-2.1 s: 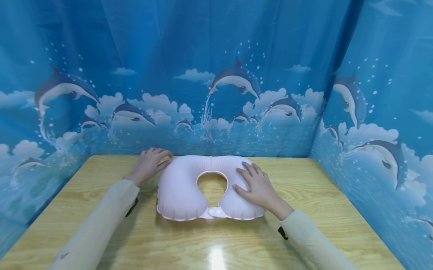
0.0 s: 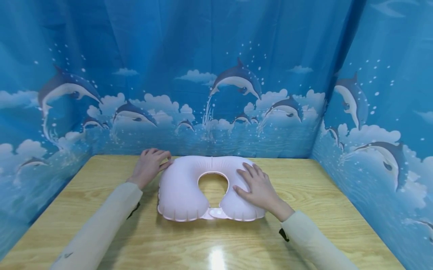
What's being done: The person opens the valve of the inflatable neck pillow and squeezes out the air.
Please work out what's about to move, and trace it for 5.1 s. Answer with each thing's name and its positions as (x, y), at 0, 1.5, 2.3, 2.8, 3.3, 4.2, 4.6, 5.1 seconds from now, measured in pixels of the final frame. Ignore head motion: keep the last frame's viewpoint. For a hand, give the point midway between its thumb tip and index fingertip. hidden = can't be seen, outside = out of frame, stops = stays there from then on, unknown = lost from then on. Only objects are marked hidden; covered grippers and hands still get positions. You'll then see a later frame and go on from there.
left hand: (171, 162) (170, 162) (169, 162) (168, 163) (170, 163) (172, 171) (173, 173) (173, 175)

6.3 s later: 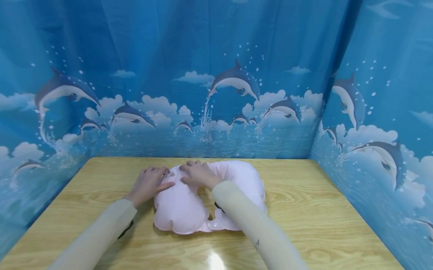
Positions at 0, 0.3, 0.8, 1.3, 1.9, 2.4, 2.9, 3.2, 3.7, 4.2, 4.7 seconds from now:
left hand: (172, 178) (172, 179) (172, 180) (172, 182) (172, 183) (172, 183) (173, 185) (172, 185) (173, 186) stops
right hand: (179, 174) (178, 175) (179, 177) (178, 179) (179, 180) (179, 181) (180, 183) (180, 184) (180, 185) stops

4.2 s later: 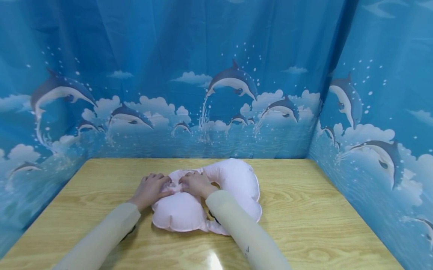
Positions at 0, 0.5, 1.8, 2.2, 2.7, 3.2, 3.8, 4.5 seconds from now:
right hand: (179, 187) (179, 188) (192, 177) (210, 175) (227, 180) (227, 185) (227, 190) (225, 192)

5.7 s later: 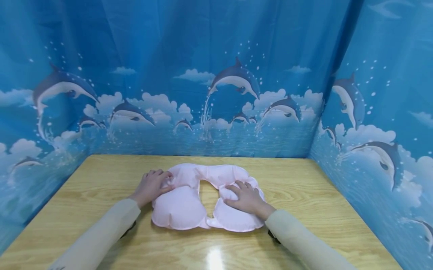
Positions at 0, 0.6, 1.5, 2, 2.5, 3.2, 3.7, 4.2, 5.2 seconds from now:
right hand: (224, 194) (224, 195) (224, 195) (224, 194) (223, 207) (224, 207) (224, 205) (225, 202) (231, 205)

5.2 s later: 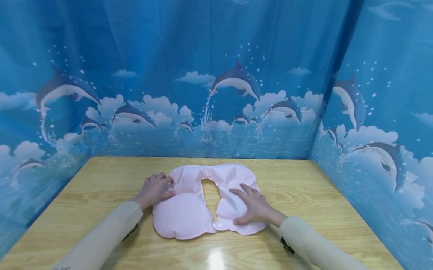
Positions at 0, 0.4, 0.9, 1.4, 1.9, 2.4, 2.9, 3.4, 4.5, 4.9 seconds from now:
right hand: (232, 206) (229, 208) (226, 206) (231, 215) (232, 212) (229, 210) (226, 209) (220, 206) (214, 202) (208, 202)

